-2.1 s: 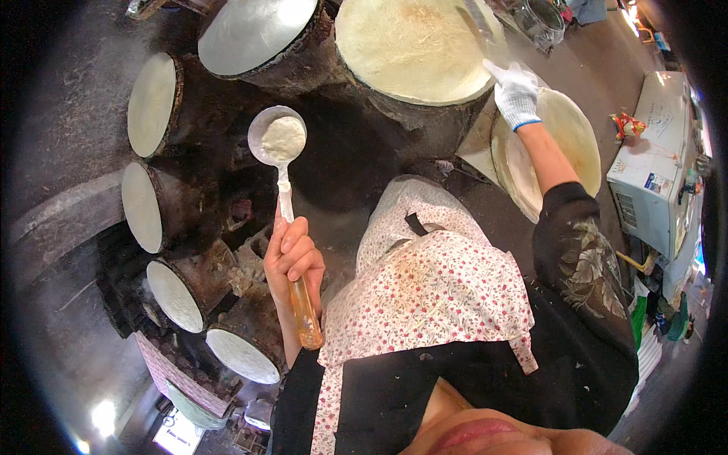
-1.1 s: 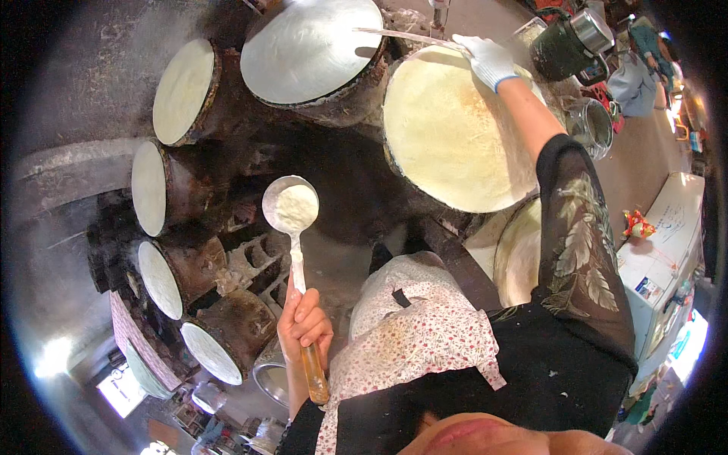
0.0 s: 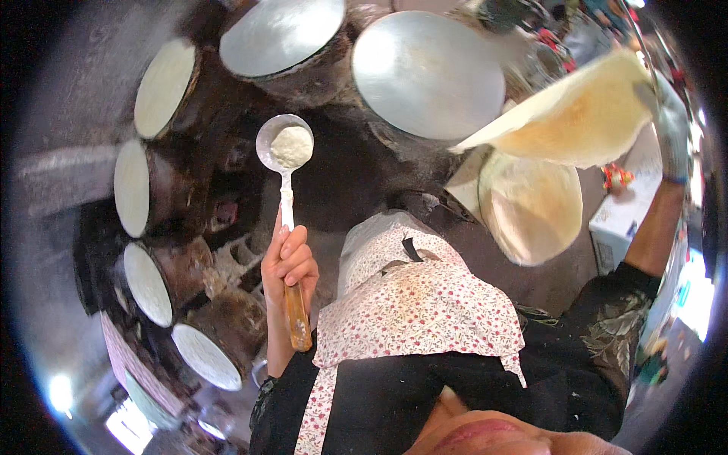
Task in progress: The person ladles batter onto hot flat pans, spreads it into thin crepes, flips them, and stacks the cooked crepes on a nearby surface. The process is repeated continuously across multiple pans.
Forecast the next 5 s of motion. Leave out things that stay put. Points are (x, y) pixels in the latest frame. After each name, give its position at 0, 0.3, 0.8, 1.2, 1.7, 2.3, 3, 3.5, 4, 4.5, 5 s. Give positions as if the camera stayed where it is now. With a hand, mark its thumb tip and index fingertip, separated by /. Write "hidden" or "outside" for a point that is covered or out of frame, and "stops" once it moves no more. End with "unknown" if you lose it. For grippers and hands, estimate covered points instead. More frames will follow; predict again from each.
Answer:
metal ladle with wooden handle: (287, 205) (283, 186) (274, 204) (282, 210) (289, 299) (365, 370) (332, 441) outside outside (222, 353) (366, 33)
long metal spatula with wooden handle: (637, 68) (576, 61) (485, 148) (492, 166) (249, 187) (336, 373) (334, 426) outside (298, 419) (271, 251) (488, 85)
large cooked crepe with golden patch: (569, 116) (551, 55) (606, 220) stops
left hand: (280, 227)/(288, 216) (273, 217)/(284, 204) (265, 232)/(267, 252) (276, 238)/(274, 262) (297, 322)/(284, 297) (369, 371)/(361, 368) (335, 441)/(346, 444) outside outside (226, 360)/(235, 377) (357, 31)/(356, 42)
right hand: (637, 80)/(633, 65) (614, 87)/(609, 70) (518, 163)/(519, 161) (516, 180)/(518, 158) (331, 211)/(291, 182) (346, 366)/(340, 361) (352, 419)/(338, 416) (350, 448)/(334, 454) (335, 402)/(305, 408) (362, 292)/(323, 260) (485, 161)/(491, 120)

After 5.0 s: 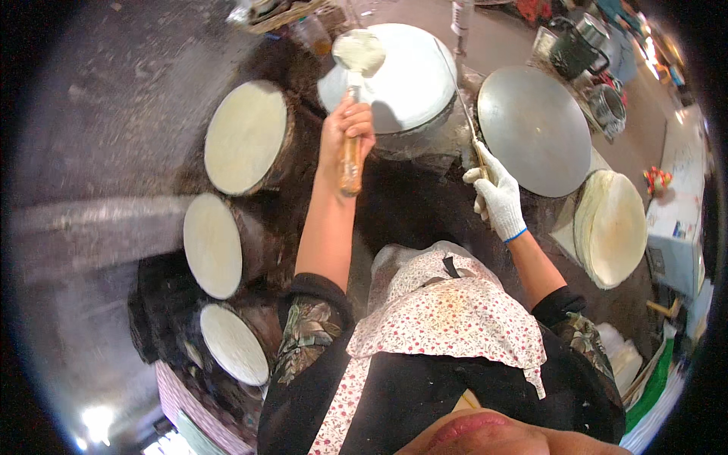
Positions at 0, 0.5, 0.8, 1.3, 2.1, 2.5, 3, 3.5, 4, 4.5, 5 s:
metal ladle with wooden handle: (354, 96) (437, 92) (419, 72) (355, 103) (343, 123) (335, 129) (346, 139) (365, 148) (372, 152) (357, 169) (331, 115)
long metal spatula with wooden handle: (466, 111) (483, 128) (462, 123) (442, 90) (435, 73) (447, 70) (404, 71) (417, 69) (403, 65) (394, 86) (412, 90)
left hand: (347, 95)/(348, 104) (427, 108)/(436, 92) (407, 84)/(415, 67) (352, 127)/(355, 108) (337, 156)/(340, 132) (335, 161)/(334, 137) (351, 172)/(346, 151) (375, 176)/(364, 157) (386, 183)/(372, 164) (373, 191)/(359, 177) (347, 134)/(333, 121)
right hand: (479, 180)/(478, 142) (476, 180)/(485, 166) (447, 166)/(460, 156) (440, 130)/(451, 119) (440, 104)/(445, 93) (436, 100)/(442, 89) (425, 99)/(425, 90) (436, 91)/(430, 82) (434, 90)/(426, 78) (430, 94)/(421, 89) (449, 93)/(439, 85)

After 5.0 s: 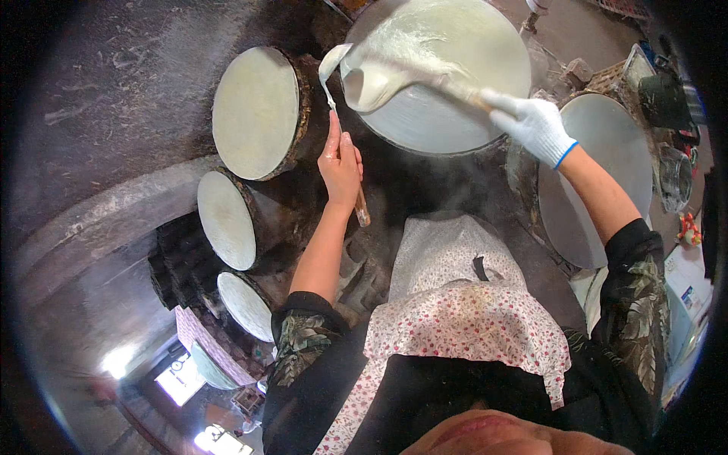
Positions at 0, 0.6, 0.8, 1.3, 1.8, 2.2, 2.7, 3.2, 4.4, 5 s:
metal ladle with wooden handle: (332, 107) (359, 160) (259, 175) (299, 177) (341, 168) (346, 158) (387, 161) (418, 133) (465, 125) (452, 108)
long metal spatula with wooden handle: (446, 85) (492, 124) (514, 89) (491, 101) (511, 99) (496, 100) (467, 100) (511, 103) (504, 102) (541, 144)
left hand: (348, 136)/(336, 113) (365, 202)/(355, 169) (314, 212)/(263, 174) (333, 219)/(296, 176) (351, 210)/(336, 169) (358, 203)/(344, 159) (397, 211)/(377, 165) (426, 188)/(411, 139) (447, 123)/(434, 143) (425, 113)/(412, 138)
right hand: (495, 104)/(484, 86) (534, 165)/(530, 139) (515, 170)/(524, 136) (475, 142)/(486, 114) (497, 143)/(508, 117) (487, 148)/(495, 123) (479, 160)/(474, 135) (514, 160)/(522, 138) (525, 159)/(520, 141) (522, 186)/(532, 170)

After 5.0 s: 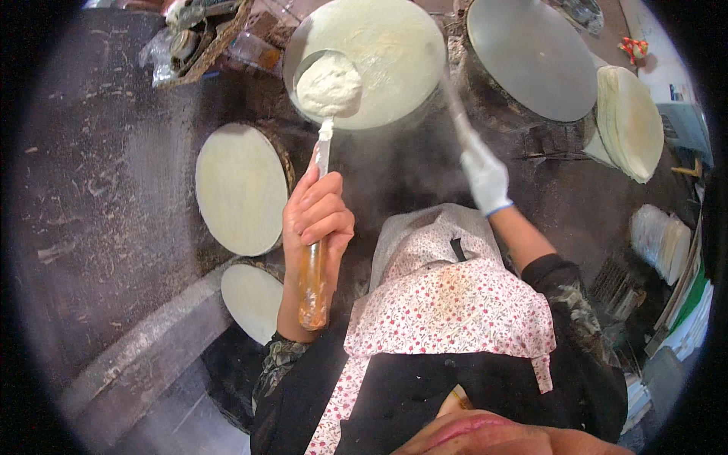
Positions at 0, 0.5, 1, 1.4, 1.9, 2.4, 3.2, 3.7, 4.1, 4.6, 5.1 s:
metal ladle with wooden handle: (324, 148) (304, 95) (419, 61) (446, 43) (338, 69) (355, 129) (339, 146) (375, 149) (390, 156) (398, 167) (392, 162)
long metal spatula with wooden handle: (456, 108) (340, 119) (507, 108) (494, 110) (511, 95) (469, 50) (460, 40) (454, 34) (434, 40) (438, 59) (452, 15)
left hand: (308, 165)/(302, 196) (283, 102)/(268, 125) (415, 58)/(424, 55) (431, 64)/(441, 40) (348, 93)/(339, 67) (358, 176)/(351, 139) (350, 193)/(340, 156) (388, 193)/(373, 160) (410, 200)/(391, 169) (422, 202)/(397, 175) (416, 200)/(393, 174)
right hand: (462, 158)/(463, 138) (384, 149)/(377, 129) (499, 169)/(510, 142) (484, 173)/(496, 157) (491, 125)/(503, 110) (473, 103)/(480, 85) (476, 84)/(478, 68) (479, 78)/(480, 57) (473, 77)/(463, 58) (477, 77)/(464, 59) (480, 60)/(468, 47)

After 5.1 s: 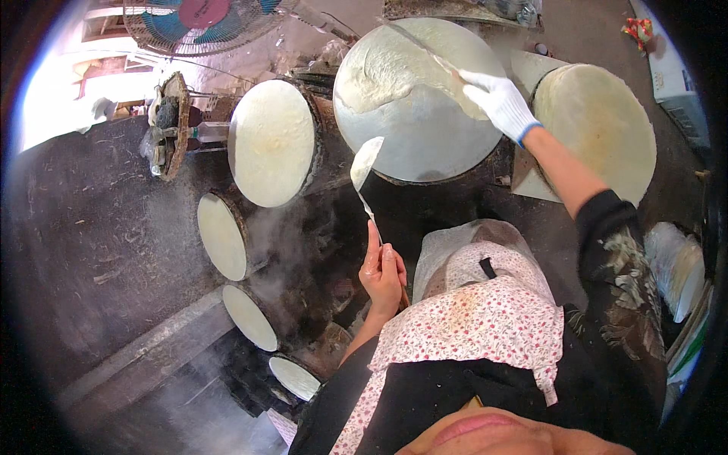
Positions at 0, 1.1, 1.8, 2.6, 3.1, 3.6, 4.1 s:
metal ladle with wooden handle: (369, 212) (352, 182) (219, 252) (305, 257) (329, 268) (349, 286) (363, 292)
long metal spatula with wooden handle: (432, 55) (423, 130) (323, 126) (393, 140) (391, 164) (473, 155) (408, 200)
left hand: (388, 248)/(370, 222) (372, 210)/(355, 187) (247, 281)/(215, 251) (307, 287)/(318, 274) (331, 298)/(342, 285) (357, 309)/(368, 300) (372, 317)/(383, 306)
right hand: (462, 102)/(453, 87) (488, 148)/(473, 133) (342, 171)/(337, 138) (389, 194)/(399, 161) (413, 215)/(415, 187) (473, 207)/(475, 181) (447, 224)/(437, 198)

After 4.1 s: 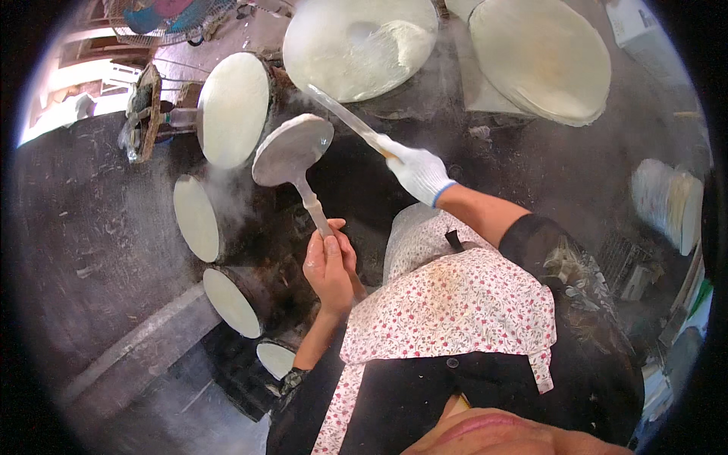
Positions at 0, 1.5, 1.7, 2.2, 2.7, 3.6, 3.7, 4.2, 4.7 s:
metal ladle with wooden handle: (314, 208) (300, 197) (299, 201) (287, 197) (297, 86) (265, 107) (253, 126) (303, 243) (344, 347)
long metal spatula with wooden handle: (357, 125) (380, 40) (410, 43) (381, 57) (396, 66) (439, 47) (414, 60) (462, 58) (377, 121)
left hand: (328, 236)/(339, 223) (309, 224)/(319, 216) (305, 226)/(315, 219) (293, 220)/(301, 200) (297, 91)/(305, 83) (258, 117)/(270, 103) (249, 140)/(262, 124) (301, 244)/(300, 237) (346, 351)/(338, 341)
right hand: (400, 143)/(386, 120) (406, 74)/(406, 60) (424, 85)/(430, 68) (412, 85)/(413, 67) (428, 96)/(428, 79) (430, 46)/(430, 37) (420, 79)/(421, 66) (481, 69)/(476, 54) (418, 148)/(399, 126)

